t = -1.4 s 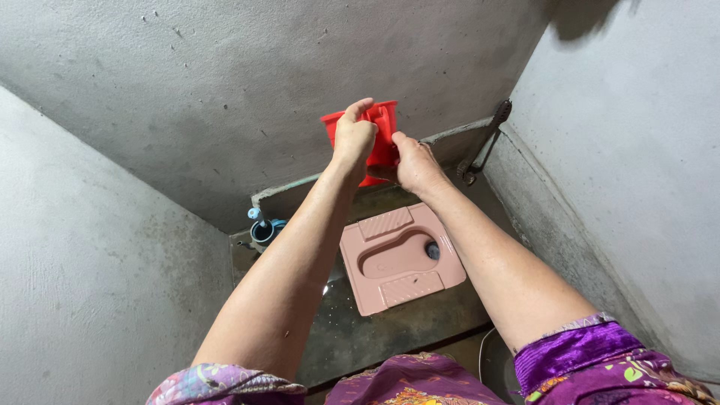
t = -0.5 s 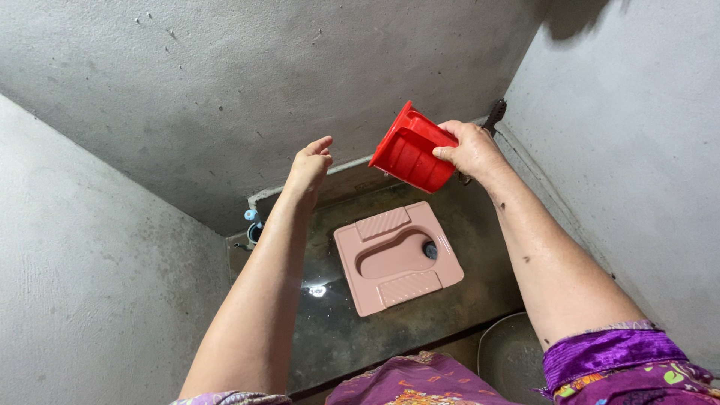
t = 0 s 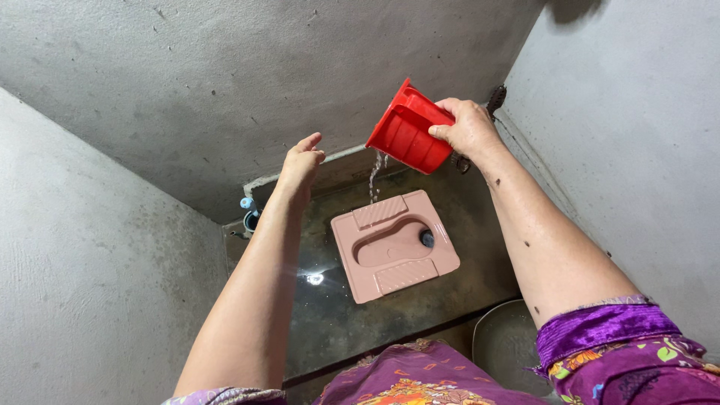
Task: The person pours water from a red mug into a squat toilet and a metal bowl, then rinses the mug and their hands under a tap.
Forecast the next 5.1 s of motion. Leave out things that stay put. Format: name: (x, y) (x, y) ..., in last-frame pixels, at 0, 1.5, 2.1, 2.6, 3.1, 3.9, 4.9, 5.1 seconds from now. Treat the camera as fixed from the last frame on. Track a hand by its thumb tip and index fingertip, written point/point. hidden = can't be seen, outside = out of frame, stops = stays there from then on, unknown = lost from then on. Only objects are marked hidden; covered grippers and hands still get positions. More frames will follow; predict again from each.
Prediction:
red plastic mug: (412, 129) (427, 103) (457, 101) (482, 105) (502, 111) (481, 97) (364, 114) (363, 113)
left hand: (322, 156)/(317, 135) (328, 160)/(323, 141) (340, 163)/(336, 144) (349, 162)/(344, 144) (355, 164)/(350, 145) (350, 166)/(344, 148) (297, 170)/(293, 152) (298, 170)/(293, 152)
right hand: (431, 131)/(432, 108) (445, 104)/(446, 81) (478, 103)/(478, 80) (502, 106)/(505, 85) (523, 111)/(530, 86) (497, 99)/(502, 69) (377, 123)/(371, 95) (378, 127)/(371, 98)

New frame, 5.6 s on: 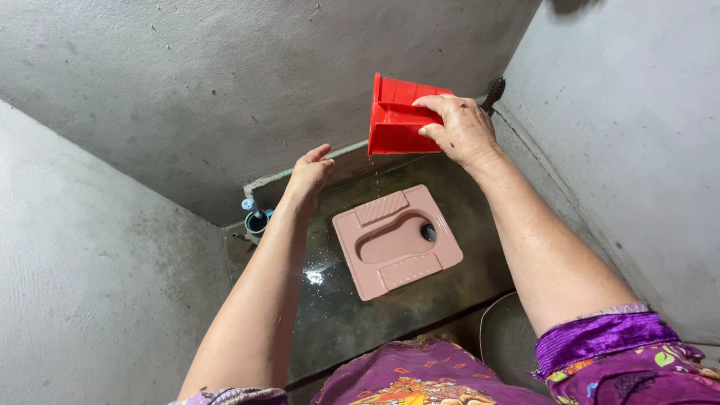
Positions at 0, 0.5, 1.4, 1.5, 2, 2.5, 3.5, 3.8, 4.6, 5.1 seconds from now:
red plastic mug: (405, 116) (423, 128) (453, 149) (454, 152) (481, 175) (554, 228) (560, 336) (562, 343) stops
metal tap handle: hidden hidden outside outside outside outside (714, 359) (702, 357) (699, 351) (684, 345)
left hand: (332, 163)/(328, 146) (345, 164)/(343, 146) (384, 162)/(383, 152) (390, 160)/(390, 152) (429, 162)/(431, 157) (496, 205)/(494, 199) (536, 318)/(529, 300) (540, 326)/(537, 309) stops
right hand: (423, 133)/(419, 102) (440, 146)/(437, 117) (473, 169)/(479, 139) (476, 173)/(482, 144) (520, 196)/(522, 166) (616, 266)/(618, 234) outside/(719, 347) outside/(706, 343) (718, 349)/outside (695, 345)/(714, 359)

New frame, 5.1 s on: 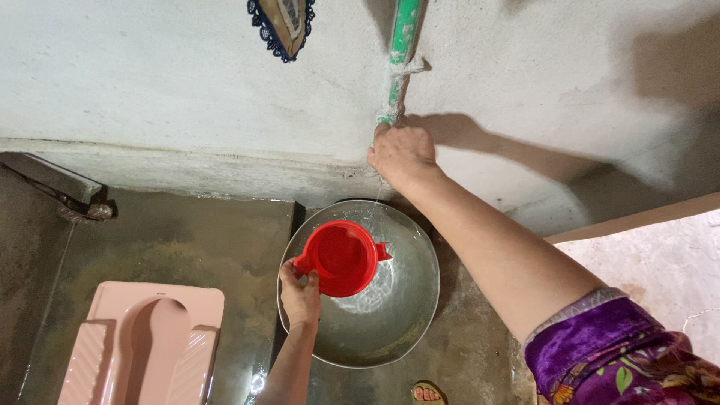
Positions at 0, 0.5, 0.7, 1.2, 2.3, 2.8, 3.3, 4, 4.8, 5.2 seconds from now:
red plastic mug: (340, 259) (342, 261) (341, 260) (340, 260) (333, 270) (333, 256) (335, 273) (336, 321) (124, 342) outside
metal tap handle: (385, 146) (383, 141) (385, 140) (387, 142) (384, 104) stops
left hand: (312, 271)/(296, 259) (316, 273)/(299, 260) (314, 273)/(299, 261) (312, 273)/(296, 260) (306, 279)/(299, 274) (313, 282)/(308, 282) (311, 293)/(306, 291) (298, 316)/(297, 313) outside unknown
right hand: (375, 148)/(397, 142) (383, 144)/(379, 126) (366, 159)/(389, 135) (372, 155)/(382, 123) (359, 298)/(370, 254) (357, 275)/(364, 243) (352, 297)/(361, 285) (359, 316)/(373, 325) (235, 242)/(229, 268) outside

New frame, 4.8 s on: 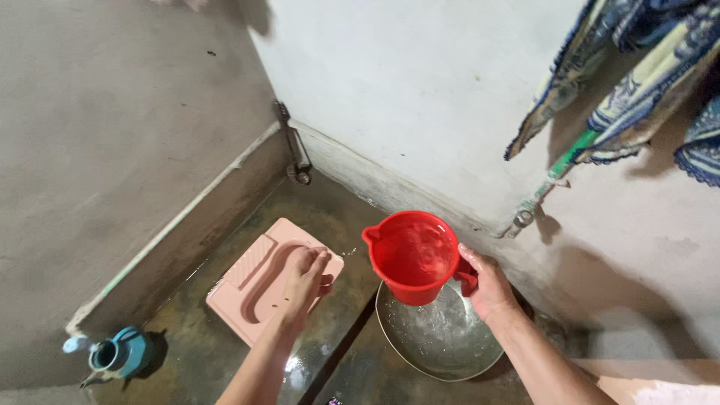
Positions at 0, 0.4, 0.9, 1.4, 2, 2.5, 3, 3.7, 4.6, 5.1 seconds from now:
red plastic mug: (414, 256) (369, 200) (269, 172) (196, 157) (130, 157) (100, 160) (70, 170) (31, 180) (43, 167) (61, 156)
left hand: (323, 254)/(327, 252) (164, 279)/(172, 269) (60, 285)/(71, 271) (23, 304)/(30, 292) (16, 320)/(17, 313) (20, 327)/(17, 322) (20, 332)/(16, 328) (9, 341)/(5, 337) (15, 338)/(9, 335) (31, 326)/(23, 322)
right hand: (465, 245)/(454, 252) (417, 180)/(410, 186) (314, 135)/(309, 148) (225, 104)/(225, 121) (136, 92)/(141, 108) (99, 92)/(109, 108) (61, 97)/(72, 115) (15, 107)/(33, 127) (25, 100)/(38, 111) (49, 92)/(60, 107)

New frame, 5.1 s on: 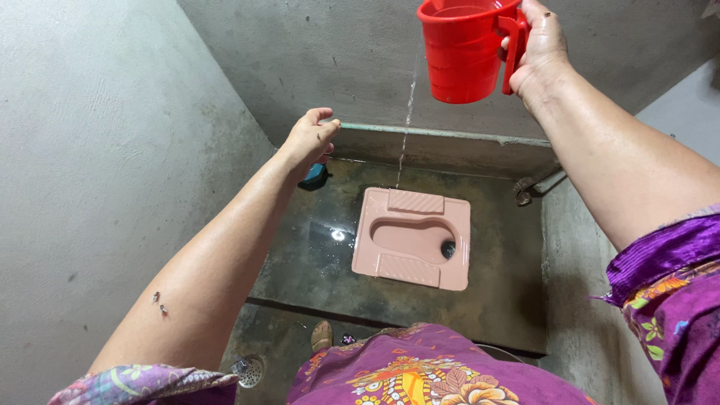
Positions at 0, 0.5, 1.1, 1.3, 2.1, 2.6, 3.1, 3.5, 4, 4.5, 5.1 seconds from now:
red plastic mug: (467, 45) (481, 47) (502, 54) (504, 55) (529, 62) (522, 58) (524, 73) (530, 76) (538, 79) (531, 77) (501, 64)
left hand: (338, 123)/(329, 113) (343, 123)/(334, 113) (354, 123)/(347, 113) (358, 122)/(350, 112) (344, 115)/(358, 101) (367, 99)/(388, 91) (357, 116)/(374, 105) (356, 120)/(373, 110) (355, 124)/(373, 117) (348, 131)/(367, 118) (338, 124)/(355, 119)
right hand: (523, 1)/(514, 15) (540, 3)/(529, 17) (571, 10)/(551, 25) (574, 11)/(556, 25) (600, 17)/(576, 29) (598, 15)/(581, 30) (595, 34)/(575, 47) (603, 39)/(580, 51) (611, 42)/(587, 52) (602, 37)/(578, 49) (564, 25)/(544, 39)

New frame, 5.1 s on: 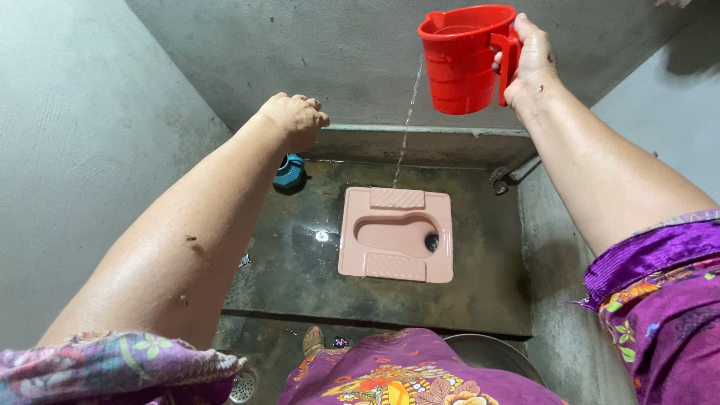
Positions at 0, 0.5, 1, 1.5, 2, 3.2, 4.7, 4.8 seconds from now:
red plastic mug: (465, 58) (439, 67) (422, 85) (412, 102) (418, 108) (423, 120) (420, 151) (421, 154)
left hand: (308, 129)/(325, 121) (299, 136)/(317, 127) (301, 140)/(316, 132) (302, 149)/(314, 137) (317, 146)/(329, 136) (348, 149)/(363, 147) (353, 173)/(366, 163) (352, 177)/(365, 163)
right hand: (522, 17)/(504, 31) (494, 23)/(479, 38) (475, 44)/(464, 57) (464, 64)/(455, 74) (473, 70)/(461, 81) (485, 79)/(472, 97) (473, 106)/(456, 138) (476, 109)/(458, 138)

